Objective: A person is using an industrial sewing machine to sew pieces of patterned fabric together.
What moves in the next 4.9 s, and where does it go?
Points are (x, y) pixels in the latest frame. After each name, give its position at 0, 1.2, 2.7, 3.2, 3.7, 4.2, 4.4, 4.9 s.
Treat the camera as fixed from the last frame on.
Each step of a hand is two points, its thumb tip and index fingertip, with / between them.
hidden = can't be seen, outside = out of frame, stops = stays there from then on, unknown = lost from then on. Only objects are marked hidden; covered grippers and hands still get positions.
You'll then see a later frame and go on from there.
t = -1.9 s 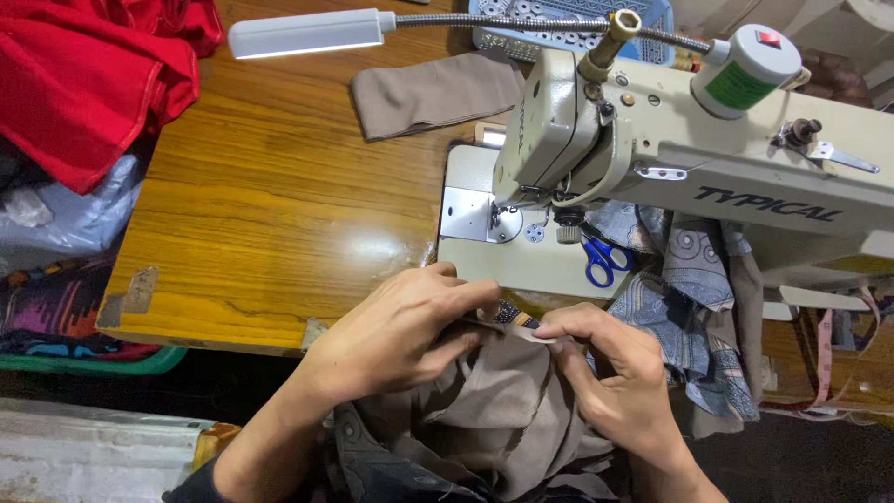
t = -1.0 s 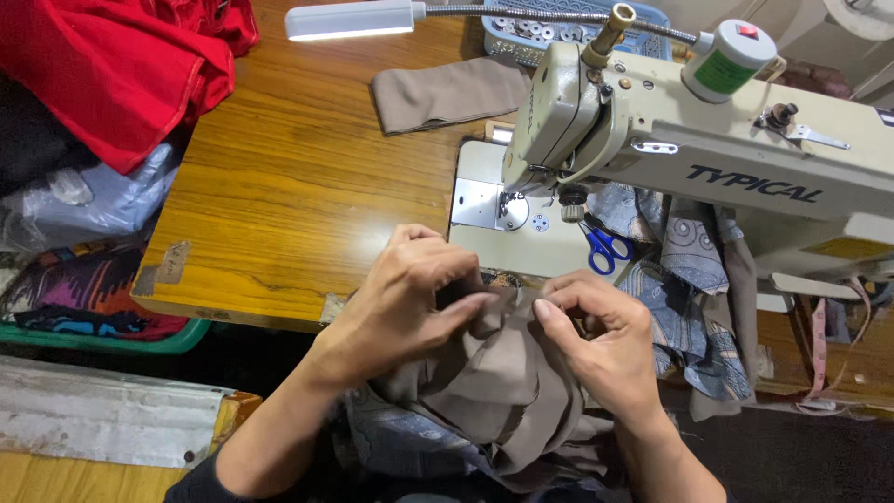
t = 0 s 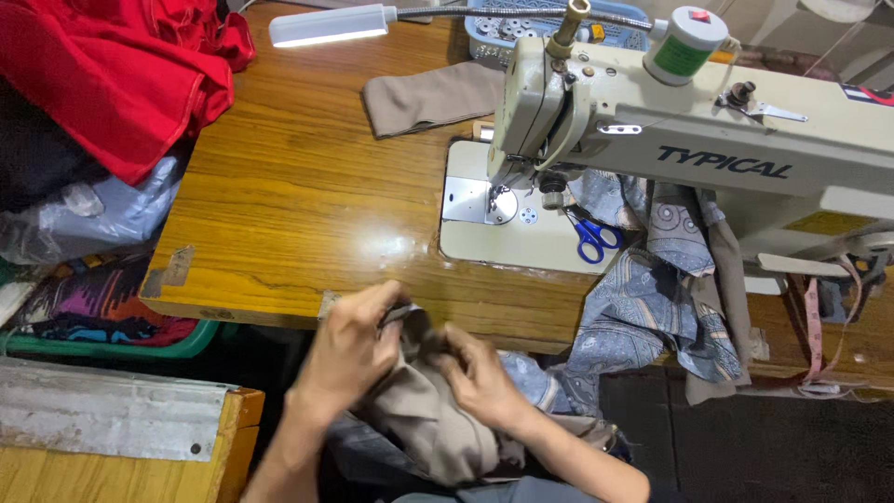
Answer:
blue patterned garment with taupe panel: (440, 412) (474, 331) (449, 318) stops
left hand: (396, 324)/(405, 310) (487, 199)/(484, 197) (479, 245)/(484, 212) (478, 241)/(485, 211) (478, 240)/(485, 213) (479, 241)/(488, 212) stops
right hand: (429, 352)/(423, 353) (516, 251)/(496, 233) (488, 252)/(493, 221) stops

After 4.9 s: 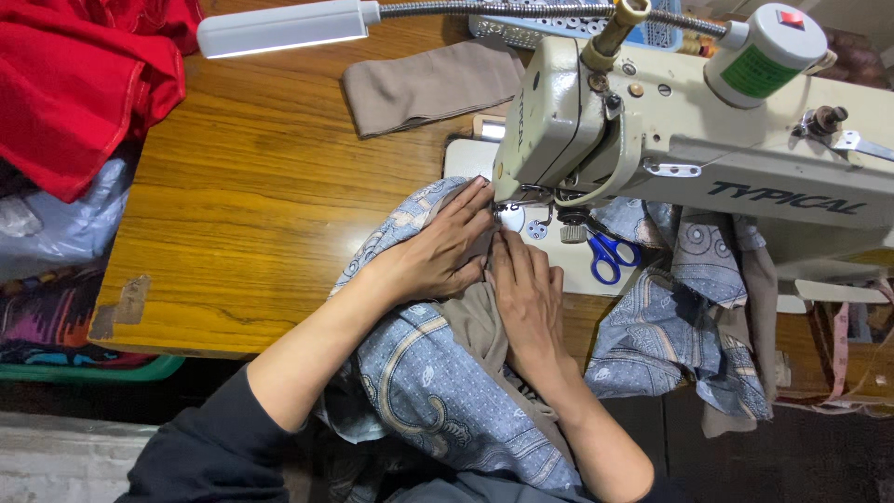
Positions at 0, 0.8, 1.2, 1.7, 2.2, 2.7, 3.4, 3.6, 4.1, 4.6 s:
blue patterned garment with taupe panel: (440, 352) (439, 350) (439, 346) (442, 355) (446, 375) (433, 380) (437, 406) (436, 398) (439, 392) (435, 370)
left hand: (478, 265)/(495, 225) (482, 261)/(490, 224) (485, 260)/(494, 216) (471, 268)/(483, 225) (493, 383)/(488, 367) (469, 372)/(478, 315) (455, 397)/(456, 402) (446, 386)/(439, 385) (427, 361)/(414, 370) (478, 370)/(458, 374)
right hand: (485, 273)/(496, 239) (489, 270)/(496, 237) (490, 269)/(497, 233) (523, 273)/(497, 255) (528, 297)/(481, 271) (502, 389)/(501, 387) (519, 366)/(515, 370) (494, 401)/(477, 387) outside/(545, 492) (471, 486)/(469, 418)

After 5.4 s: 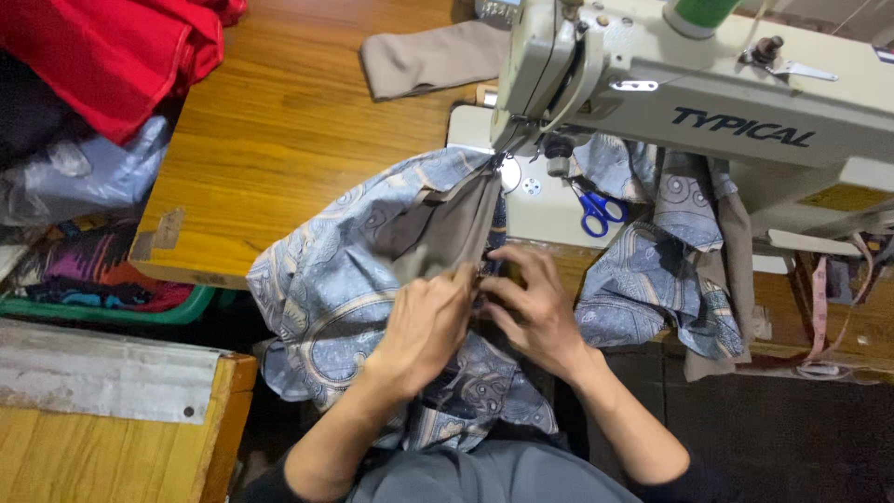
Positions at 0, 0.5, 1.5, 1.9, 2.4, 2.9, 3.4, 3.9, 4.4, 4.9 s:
left hand: (468, 294)/(468, 288) (481, 341)/(483, 335) (516, 341)/(511, 335) (510, 301)/(515, 281) (501, 306)/(527, 272) (468, 314)/(496, 257) (458, 277)/(474, 269) (442, 315)/(471, 277) (434, 316)/(475, 234) (461, 205)/(487, 169)
right hand: (484, 301)/(482, 286) (516, 322)/(508, 320) (517, 344)/(515, 344) (525, 336)/(524, 337) (533, 332)/(528, 332) (498, 326)/(490, 322) (484, 332)/(495, 330) (491, 318)/(480, 312) (504, 314)/(480, 306) (498, 310)/(472, 307)

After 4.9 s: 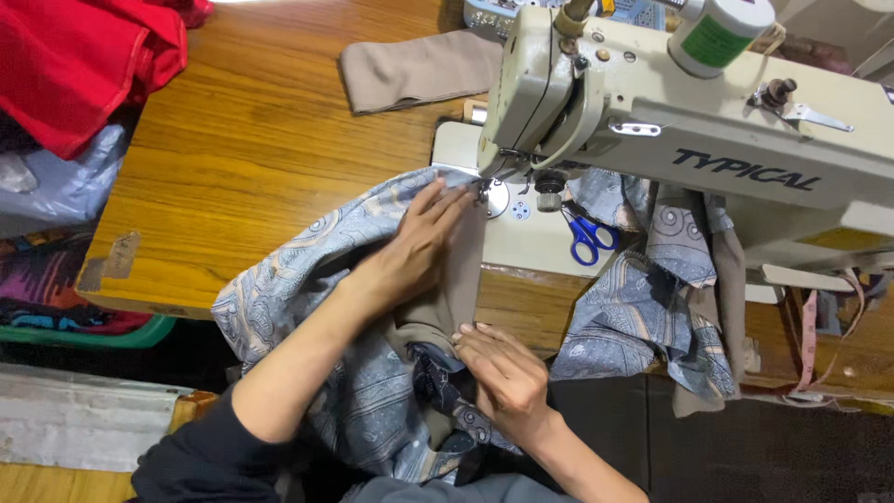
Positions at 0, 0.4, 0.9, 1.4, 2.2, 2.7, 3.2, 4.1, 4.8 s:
blue patterned garment with taupe panel: (374, 314) (373, 310) (371, 307) (369, 308) (365, 309) (365, 306) (363, 302) (364, 298) (366, 291)
left hand: (445, 232)/(473, 195) (472, 246)/(479, 204) (469, 242)/(478, 199) (474, 282)/(475, 233) (429, 277)/(475, 252) (430, 284)/(471, 249) (464, 297)/(471, 244) (448, 288)/(469, 246) (441, 279)/(469, 263)
right hand: (482, 354)/(455, 348) (482, 352)/(457, 346) (480, 346)/(456, 339) (477, 339)/(454, 338) (470, 337)/(452, 330) (466, 329)/(453, 327) (472, 322)/(459, 321) (477, 308)/(456, 296) (480, 295)/(463, 298)

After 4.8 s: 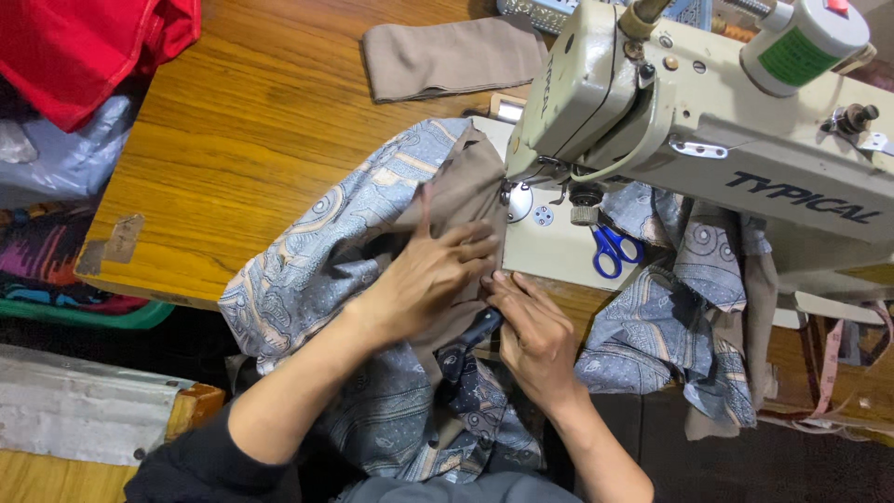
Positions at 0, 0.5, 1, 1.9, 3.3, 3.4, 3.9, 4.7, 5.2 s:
left hand: (463, 282)/(493, 267) (465, 286)/(494, 247) (471, 274)/(496, 231) (423, 358)/(422, 350) (508, 384)/(505, 343) (509, 384)/(502, 346) (504, 378)/(518, 335) (485, 357)/(491, 314) (485, 349)/(490, 305)
right hand: (504, 303)/(487, 305) (497, 294)/(485, 295) (496, 285)/(489, 288) (505, 334)/(495, 333) (511, 385)/(507, 381) (512, 383)/(509, 381) (508, 376)/(509, 382) (493, 369)/(484, 372) (491, 359)/(484, 362)

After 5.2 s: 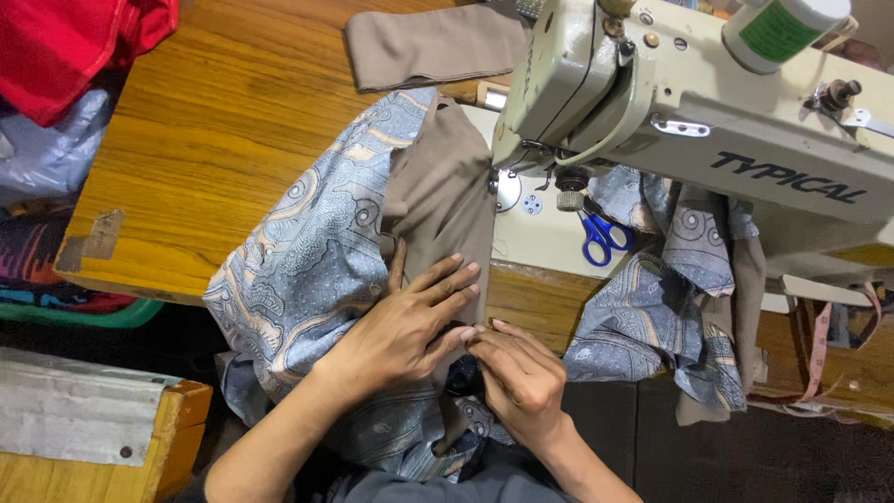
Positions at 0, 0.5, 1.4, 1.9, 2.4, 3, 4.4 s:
left hand: (474, 337)/(478, 293) (474, 323)/(479, 276) (470, 293)/(486, 242) (469, 284)/(488, 237) (469, 267)/(487, 222) (459, 254)/(482, 202) (346, 388)/(367, 380)
right hand: (480, 346)/(473, 349) (479, 332)/(470, 334) (479, 311)/(470, 312) (478, 302)/(471, 307) (478, 290)/(470, 292) (478, 280)/(469, 282) (523, 313)/(517, 318)

